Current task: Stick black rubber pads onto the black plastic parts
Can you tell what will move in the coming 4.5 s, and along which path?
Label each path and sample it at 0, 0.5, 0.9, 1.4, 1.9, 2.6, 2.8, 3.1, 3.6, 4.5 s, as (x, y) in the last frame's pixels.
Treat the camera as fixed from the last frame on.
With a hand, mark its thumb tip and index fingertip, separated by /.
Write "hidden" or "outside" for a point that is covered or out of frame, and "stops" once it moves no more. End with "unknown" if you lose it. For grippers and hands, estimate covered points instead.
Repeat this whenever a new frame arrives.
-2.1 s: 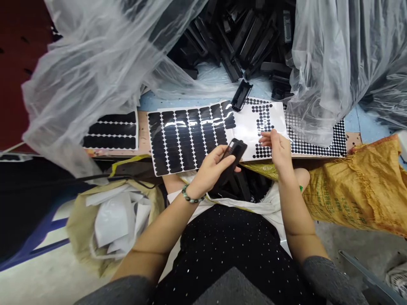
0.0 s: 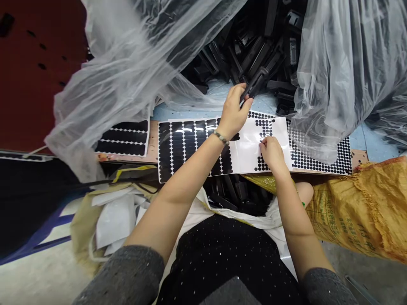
black plastic part: (253, 86) (234, 145) (234, 145) (220, 130) (229, 144) (231, 150) (234, 145) (238, 149) hidden hidden
black plastic part: hidden hidden hidden hidden hidden hidden hidden hidden (245, 85) (204, 139)
left hand: (251, 103)/(248, 101) (235, 150)/(234, 145) (234, 154)/(235, 146) (223, 136)/(222, 131) (226, 145)/(230, 140) (230, 152)/(233, 145) (236, 154)/(234, 146) (240, 155)/(238, 148) (246, 93)/(242, 80) (213, 153)/(211, 144)
right hand: (261, 144)/(261, 144) (244, 146)/(246, 149) (237, 148)/(239, 153) (237, 139)/(241, 139) (241, 136)/(245, 140) (238, 140)/(243, 145) (241, 140)/(245, 140) (243, 140)/(247, 122) (249, 163)/(244, 158) (260, 133)/(261, 132)

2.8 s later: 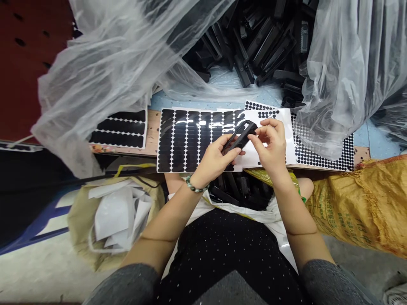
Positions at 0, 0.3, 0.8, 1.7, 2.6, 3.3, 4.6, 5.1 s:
black plastic part: hidden hidden (251, 74) (207, 131) (238, 139) (223, 112) (239, 150) (250, 164)
left hand: (242, 149)/(238, 140) (246, 150)/(243, 142) (252, 83)/(248, 69) (217, 147)/(215, 137) (243, 154)/(237, 138) (227, 122)/(228, 114) (242, 154)/(244, 143) (247, 135)/(253, 131)
right hand: (247, 134)/(250, 134) (249, 133)/(253, 115) (254, 159)/(248, 153) (264, 127)/(265, 126) (239, 144)/(243, 147) (249, 131)/(252, 137) (251, 141)/(253, 145) (259, 146)/(254, 140)

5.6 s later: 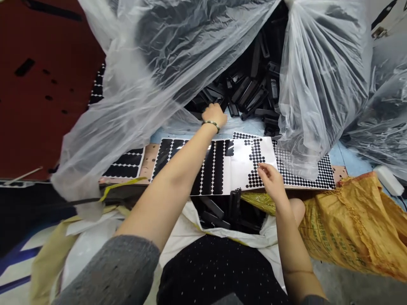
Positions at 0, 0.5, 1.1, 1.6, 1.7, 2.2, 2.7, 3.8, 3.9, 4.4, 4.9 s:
black plastic part: hidden (227, 137) (218, 150) (223, 153) (223, 153) (211, 155) (211, 161) (214, 168) (214, 169) (218, 178) (245, 183)
left hand: (227, 117)/(223, 110) (216, 136)/(220, 138) (221, 154)/(222, 147) (225, 158)/(229, 150) (225, 158)/(229, 149) (215, 158)/(215, 152) (217, 165)/(211, 154) (224, 174)/(211, 161) (224, 175)/(211, 162) (227, 190)/(219, 174) (232, 186)/(240, 179)
right hand: (257, 169)/(253, 166) (249, 145)/(247, 143) (232, 154)/(233, 156) (232, 152)/(232, 159) (230, 153)/(231, 159) (232, 152)/(238, 153) (234, 159)/(237, 163) (231, 163)/(233, 167) (231, 164)/(234, 166) (249, 165)/(243, 162) (248, 185)/(243, 181)

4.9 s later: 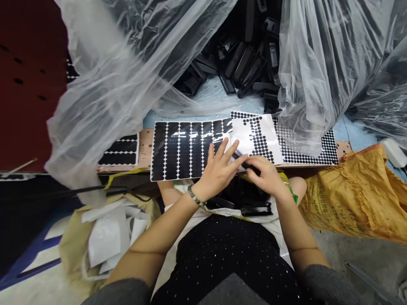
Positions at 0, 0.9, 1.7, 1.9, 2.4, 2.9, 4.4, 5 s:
black plastic part: hidden (217, 146) (210, 130) (222, 128) (221, 141) (224, 142) hidden hidden
black plastic part: hidden hidden hidden hidden hidden hidden (212, 82) (218, 128)
left hand: (234, 166)/(242, 158) (217, 147)/(217, 145) (212, 131)/(210, 126) (221, 125)/(220, 121) (222, 138)/(224, 134) (229, 146)/(227, 139) (212, 101)/(208, 84) (223, 139)/(217, 135)
right hand: (250, 164)/(245, 160) (226, 146)/(230, 148) (230, 130)/(234, 131) (227, 134)/(227, 135) (230, 131)/(236, 136) (234, 134)/(236, 136) (246, 124)/(244, 125) (226, 129)/(229, 131)

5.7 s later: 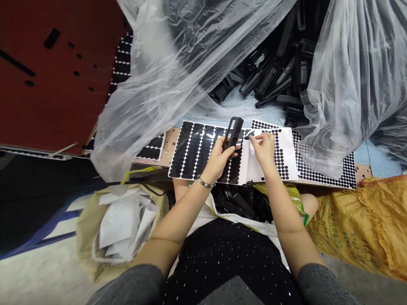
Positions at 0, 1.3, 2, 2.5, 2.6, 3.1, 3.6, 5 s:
black plastic part: (232, 137) (243, 156) (251, 191) (238, 204) stops
black plastic part: hidden hidden hidden (235, 84) (238, 84) (236, 137) (241, 146) (241, 149)
left hand: (235, 146)/(231, 142) (242, 163)/(240, 156) (246, 128)/(247, 123) (234, 99)/(237, 84) (238, 104)/(241, 96) (230, 139)/(231, 133) (242, 150)/(241, 145) (237, 149)/(244, 145)
right hand: (250, 137)/(254, 139) (257, 148)/(264, 134) (257, 169)/(251, 167) (271, 162)/(267, 157) (273, 154)/(269, 151) (262, 133)/(260, 132) (246, 146)/(248, 149) (252, 151)/(251, 154)

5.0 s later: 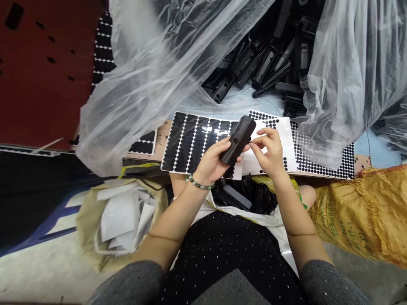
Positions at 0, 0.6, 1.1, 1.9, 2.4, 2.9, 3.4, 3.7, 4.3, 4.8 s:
black plastic part: (238, 141) (239, 148) (244, 153) (251, 159) (241, 201) stops
black plastic part: hidden hidden hidden hidden (224, 86) (238, 95) (247, 160) (247, 162) (251, 161) (251, 164)
left hand: (234, 141)/(241, 137) (236, 148)/(241, 141) (241, 158)/(248, 148) (246, 163)/(249, 149) (251, 135)/(245, 114) (238, 105)/(237, 107) (240, 159)/(244, 154) (242, 161)/(245, 155) (245, 162)/(247, 154) (244, 166)/(246, 158)
right hand: (250, 143)/(249, 146) (266, 144)/(266, 148) (255, 147)/(259, 151) (258, 150)/(255, 138) (267, 149)/(265, 152) (270, 151)/(270, 151) (257, 152)/(259, 155) (256, 153)/(258, 156) (260, 151)/(263, 142) (257, 150)/(255, 150)

